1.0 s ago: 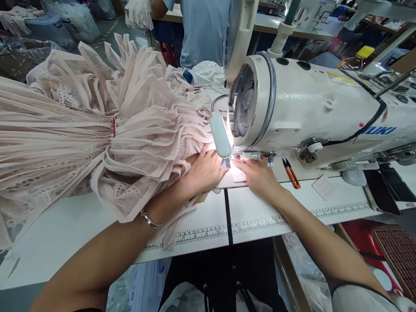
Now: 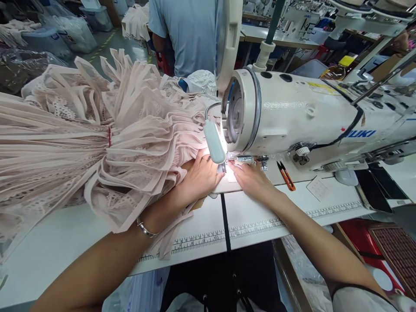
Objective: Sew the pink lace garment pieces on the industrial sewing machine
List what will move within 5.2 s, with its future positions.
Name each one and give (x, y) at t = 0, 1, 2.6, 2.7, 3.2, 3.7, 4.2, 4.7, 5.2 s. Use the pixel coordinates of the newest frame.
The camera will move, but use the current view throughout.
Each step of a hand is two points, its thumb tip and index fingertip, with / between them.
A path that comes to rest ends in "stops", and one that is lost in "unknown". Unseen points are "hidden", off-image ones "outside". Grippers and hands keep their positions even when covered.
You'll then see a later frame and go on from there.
pink lace garment piece: (168, 236) (178, 207) (205, 176) (200, 179) (204, 175) stops
small pink fastener tab: hidden hidden hidden hidden hidden (247, 183) (240, 178) (232, 176) (246, 171)
left hand: (221, 171)/(221, 162) (223, 223)/(215, 228) (204, 188)/(224, 184) (197, 191)/(220, 183) (219, 186)/(222, 182) (219, 187)/(222, 185) (218, 188)/(228, 178) (217, 185)/(226, 176) (216, 185)/(225, 173)
right hand: (238, 173)/(227, 165) (225, 182)/(220, 181) (321, 191)/(317, 187) (322, 189)/(321, 191) unknown

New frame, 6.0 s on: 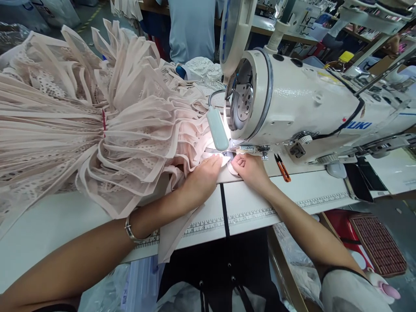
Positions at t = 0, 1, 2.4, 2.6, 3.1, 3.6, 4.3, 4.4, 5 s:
left hand: (213, 168)/(223, 163) (218, 172)/(220, 177) (223, 171)/(230, 165) (222, 169)/(228, 165) (216, 164)/(217, 170) (211, 166)/(220, 165) (219, 168)/(219, 174) (218, 169)/(220, 172) (212, 168)/(221, 170)
right hand: (235, 163)/(237, 169) (233, 168)/(226, 170) (243, 165)/(224, 157) (242, 164)/(224, 156) (241, 165)/(228, 163) (242, 163)/(228, 163) (241, 169)/(228, 173) stops

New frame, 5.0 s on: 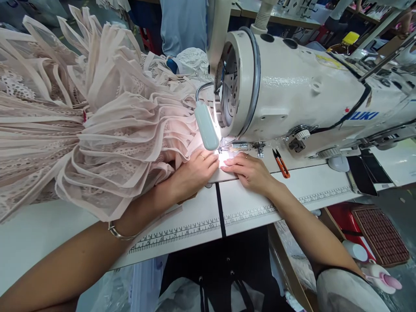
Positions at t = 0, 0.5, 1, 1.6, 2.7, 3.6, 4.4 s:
pink lace garment piece: (204, 151) (204, 151) (203, 151) (204, 149) (202, 145) (207, 142) (202, 139)
small pink fastener tab: (224, 159) (222, 161) (223, 163) (223, 161) (223, 156) (230, 153) (230, 166)
left hand: (207, 167)/(216, 168) (213, 167)/(214, 172) (213, 165)/(214, 170) (213, 170)/(216, 169) (212, 161)/(213, 162) (207, 160)/(212, 162) (214, 156)/(216, 151)
right hand: (236, 167)/(222, 171) (227, 162)/(226, 169) (234, 165)/(226, 169) (236, 166)/(222, 172) (237, 165)/(220, 162) (236, 159)/(226, 152) (240, 163)/(223, 155)

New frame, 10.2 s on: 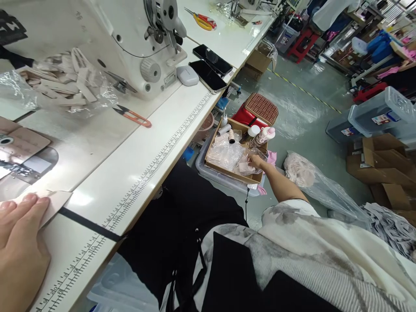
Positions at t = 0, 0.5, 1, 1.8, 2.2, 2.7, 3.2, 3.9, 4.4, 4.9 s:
pink lace garment piece: hidden hidden (2, 209) outside outside outside outside (5, 219) (4, 215) outside
small pink fastener tab: hidden hidden (202, 137) (61, 179) (50, 178) (49, 178) (36, 186) (51, 175) stops

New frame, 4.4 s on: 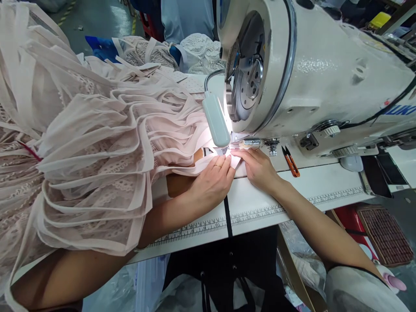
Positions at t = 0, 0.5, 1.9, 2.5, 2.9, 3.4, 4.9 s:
pink lace garment piece: (208, 164) (207, 162) (209, 163) (208, 160) (207, 160) (207, 144) (209, 148)
small pink fastener tab: (235, 161) (234, 163) (235, 159) (234, 156) (233, 155) (229, 155) (230, 157)
left hand: (225, 173)/(230, 166) (225, 171)/(230, 167) (232, 175)/(233, 162) (227, 167)/(232, 159) (227, 166)/(232, 157) (214, 161)/(217, 165) (214, 167)/(223, 164)
right hand: (247, 160)/(229, 153) (245, 161)/(226, 157) (245, 162)/(226, 153) (240, 160)/(226, 151) (240, 160)/(226, 151) (243, 162)/(228, 162) (243, 165)/(229, 170)

